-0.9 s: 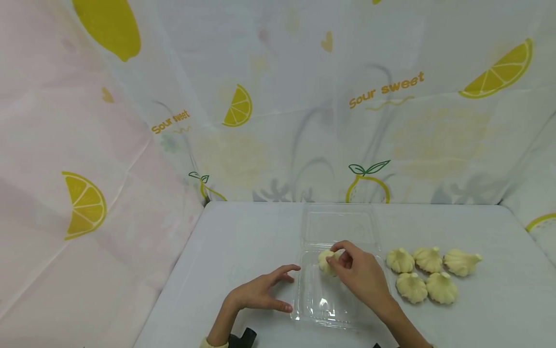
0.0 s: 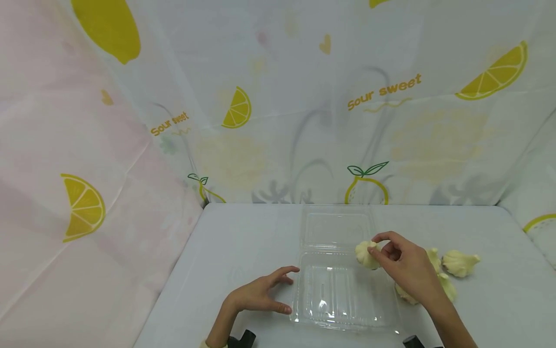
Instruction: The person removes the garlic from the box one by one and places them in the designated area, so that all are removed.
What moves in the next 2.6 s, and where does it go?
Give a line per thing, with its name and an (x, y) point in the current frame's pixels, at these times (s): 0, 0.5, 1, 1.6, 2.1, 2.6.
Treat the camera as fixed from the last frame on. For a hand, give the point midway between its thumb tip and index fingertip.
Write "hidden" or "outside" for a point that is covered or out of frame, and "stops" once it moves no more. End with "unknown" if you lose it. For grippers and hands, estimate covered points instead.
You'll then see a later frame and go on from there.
white garlic bulb: (367, 254) (398, 254) (428, 257) (463, 267) (472, 275) (473, 281)
right hand: (367, 248) (400, 244) (432, 249) (466, 254) (482, 259) (482, 264)

